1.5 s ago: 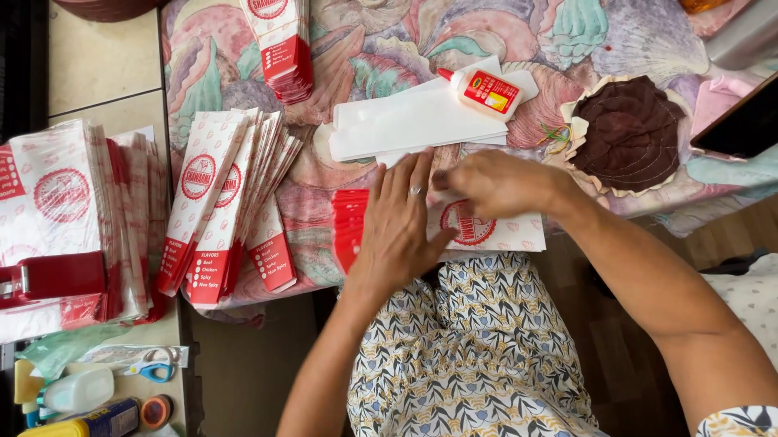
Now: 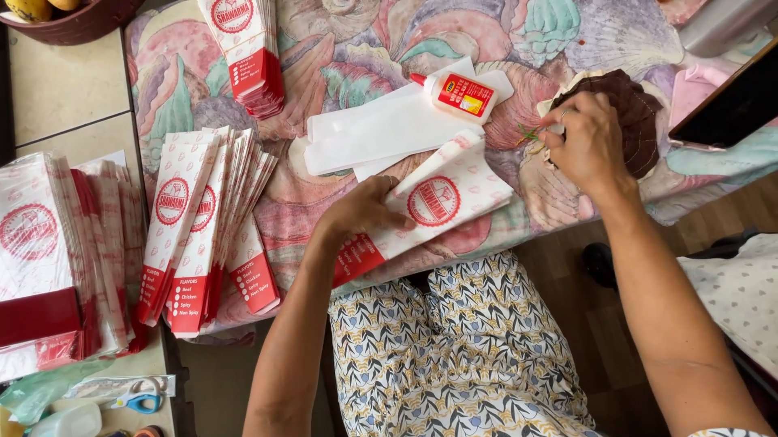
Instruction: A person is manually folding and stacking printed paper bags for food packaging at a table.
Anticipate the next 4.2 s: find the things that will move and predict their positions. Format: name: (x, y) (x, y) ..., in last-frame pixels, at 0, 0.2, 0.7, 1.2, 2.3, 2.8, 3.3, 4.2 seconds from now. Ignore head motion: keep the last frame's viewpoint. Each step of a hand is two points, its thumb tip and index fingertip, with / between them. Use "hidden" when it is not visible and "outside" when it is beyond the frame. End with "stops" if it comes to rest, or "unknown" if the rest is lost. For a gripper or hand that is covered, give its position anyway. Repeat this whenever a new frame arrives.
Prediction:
thick bundle of red and white paper bags: (416, 212) (415, 208) (419, 207) (419, 213) (390, 180) (426, 150) (418, 143) (431, 140)
yellow rubber band: hidden hidden (569, 136) (550, 135) hidden hidden hidden hidden
left hand: (411, 228)/(406, 208) (408, 220)/(389, 209) (419, 217)/(392, 198) (416, 227)/(398, 201) (433, 261)/(378, 269) (429, 204)/(374, 157) (415, 200)/(380, 149) (432, 203)/(369, 143)
right hand: (542, 135)/(547, 123) (544, 130)/(548, 117) (570, 111)/(575, 107) (558, 137)/(563, 117) (454, 185)/(475, 176) (421, 235)/(426, 210) (418, 205)/(436, 136) (507, 157)/(475, 131)

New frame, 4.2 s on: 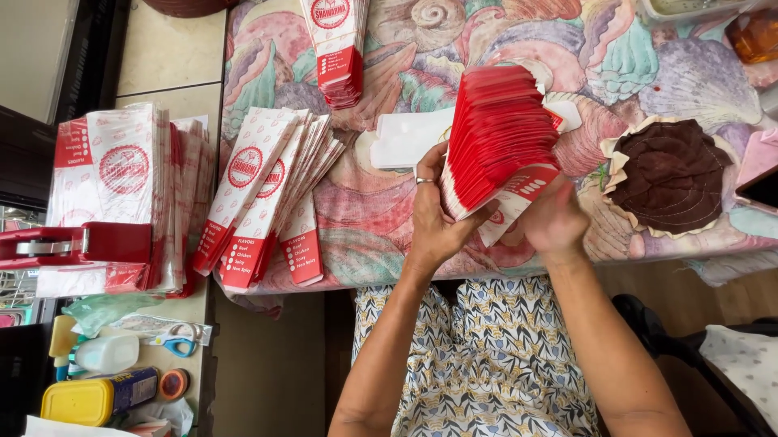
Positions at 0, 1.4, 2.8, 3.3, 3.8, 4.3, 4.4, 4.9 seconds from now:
thick bundle of red and white paper bags: (498, 152) (397, 192) (434, 231) (431, 232) (414, 200) (424, 214) (437, 221) (460, 248)
yellow rubber band: hidden (457, 135) hidden (504, 180) (478, 254) (482, 239) (491, 243) (503, 257)
left hand: (496, 206)/(447, 142) (402, 213)/(388, 201) (437, 243)/(433, 225) (431, 246)/(423, 222) (429, 225)/(416, 206) (420, 249)/(387, 221) (435, 246)/(319, 234) (469, 252)/(472, 209)
right hand: (566, 182)/(537, 153) (439, 150)/(442, 149) (458, 210)/(457, 192) (514, 203)/(512, 157) (455, 289)/(469, 170) (471, 245)/(473, 233) (491, 242)/(487, 235) (489, 262)/(496, 220)

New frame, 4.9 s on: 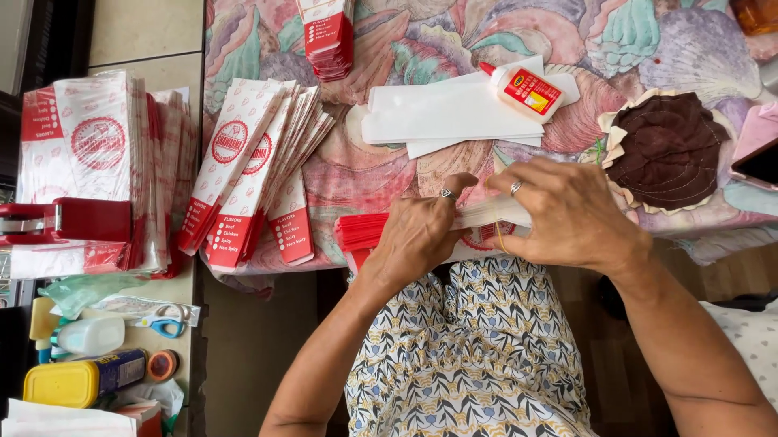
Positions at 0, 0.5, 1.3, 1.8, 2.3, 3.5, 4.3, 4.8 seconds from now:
thick bundle of red and white paper bags: (456, 225) (455, 230) (479, 226) (472, 200) (461, 193) (467, 211) (452, 201) (417, 203)
yellow rubber band: (500, 233) (482, 193) (452, 258) (421, 226) (452, 217) (465, 214) (455, 209) (429, 209)
left hand: (465, 229)/(468, 184) (455, 224)/(458, 222) (441, 237)/(431, 254) (444, 222)/(413, 238) (442, 207)/(393, 216) (462, 215)/(452, 202) (435, 200)/(437, 198) (404, 204)/(407, 208)
right hand: (486, 238)/(494, 195) (471, 245)/(479, 178) (558, 219)/(535, 166) (540, 250)/(575, 209) (493, 282)/(491, 250) (476, 189)/(491, 168) (466, 184)/(459, 187) (447, 205)/(456, 162)

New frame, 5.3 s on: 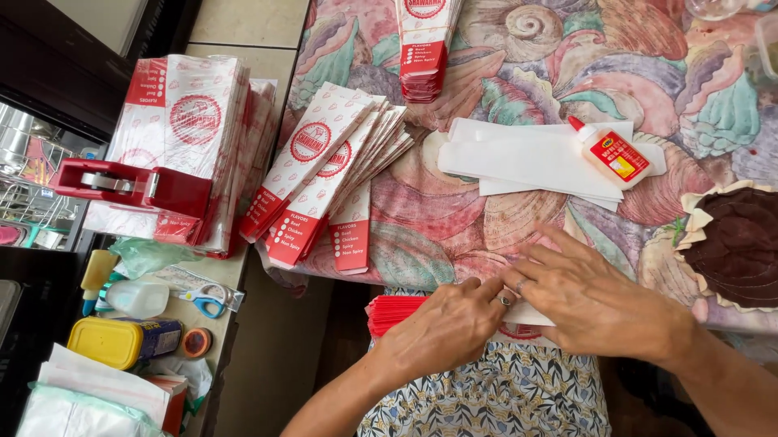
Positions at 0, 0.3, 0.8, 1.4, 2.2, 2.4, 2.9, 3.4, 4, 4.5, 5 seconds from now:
thick bundle of red and white paper bags: (492, 318) (496, 299) (571, 7) (491, 29) (486, 59) stops
red and white shawarma paper bag: (298, 157) (298, 157) (298, 157) (298, 157) (298, 157) (298, 157) (300, 158) (438, 173) (528, 258) (524, 252) (445, 251)
left hand: (483, 309)/(487, 310) (488, 303)/(485, 281) (402, 265)/(389, 265) (399, 247)/(391, 248) (351, 250)/(342, 245) (311, 230)/(301, 226) (291, 193)/(286, 188) (380, 231)/(403, 212) (483, 293)/(479, 254) (472, 262)/(470, 262) (399, 253)/(400, 247)
right hand: (527, 324)/(500, 273) (539, 303)/(510, 277) outside (494, 50)/(508, 37) (521, 115)/(534, 82) (555, 227)/(553, 209) (564, 270)/(562, 264) (562, 264)/(558, 258) (650, 250)/(607, 242) (609, 262)/(612, 258) (637, 265)/(639, 266)

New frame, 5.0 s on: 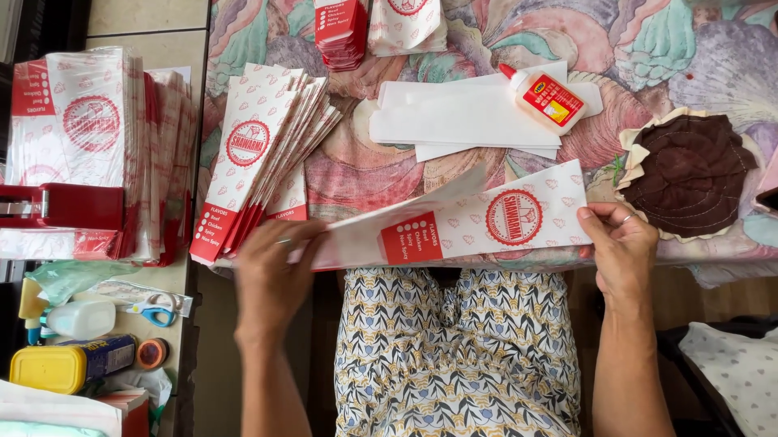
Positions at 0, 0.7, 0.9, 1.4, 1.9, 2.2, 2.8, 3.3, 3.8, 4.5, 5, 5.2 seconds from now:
red and white shawarma paper bag: (377, 225) (399, 210) (455, 227) (324, 254) (335, 200) (472, 206) (481, 216) (483, 226) (483, 225) (452, 211) stops
left hand: (326, 234)/(324, 228) (313, 252)/(289, 257) (378, 237)/(358, 243) (247, 253)/(249, 249) (253, 278)/(265, 273) (359, 247)/(369, 248) (436, 276)/(431, 253) (415, 262)/(424, 217) (413, 261)/(426, 205) (444, 216)/(440, 175) (420, 216)/(387, 183) (278, 176)/(207, 148)
right hand: (582, 209)/(584, 210) (557, 212)/(555, 177) (539, 220)/(551, 182) (556, 204)/(567, 192) (558, 196)/(566, 187) (605, 185)/(590, 185) (571, 193)/(575, 180) (521, 256)/(485, 187) (508, 211)/(499, 185) (448, 229)/(448, 179) (489, 240)/(504, 167) (502, 242)/(517, 169)

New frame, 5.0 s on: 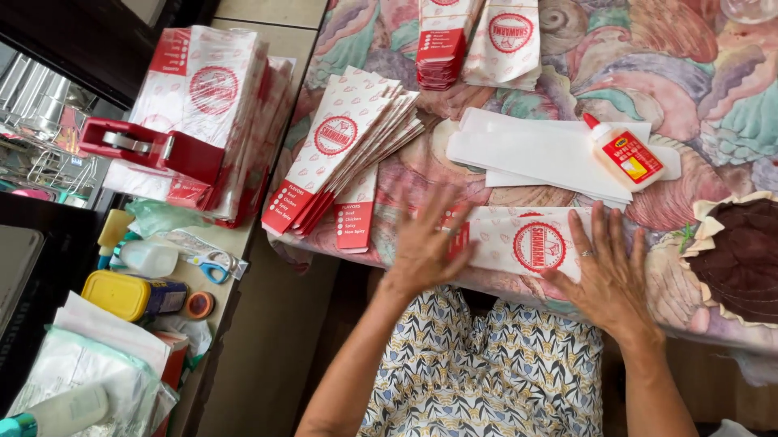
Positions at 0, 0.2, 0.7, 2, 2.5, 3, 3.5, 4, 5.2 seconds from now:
small bunch of nested shawarma paper bags: (326, 148) (326, 148) (327, 150) (491, 274) (320, 252) (480, 280) (441, 277) (391, 275) (328, 281)
red and white shawarma paper bag: hidden hidden hidden hidden hidden hidden (543, 272) (529, 244) hidden
left hand: (487, 237)/(472, 199) (359, 172)/(309, 133) (335, 184)/(293, 150) (437, 311)/(447, 225) (296, 309)/(262, 226) (431, 329)/(438, 237) (398, 326)/(401, 237) (353, 324)/(339, 244) (294, 339)/(265, 262)
right hand: (545, 276)/(574, 210) (558, 282)/(586, 215) (570, 270)/(584, 227) (573, 265)/(581, 242) (624, 246)/(621, 241) (558, 276)/(569, 261) (610, 249)/(617, 242) (620, 239)/(621, 232) (641, 243)/(641, 231)

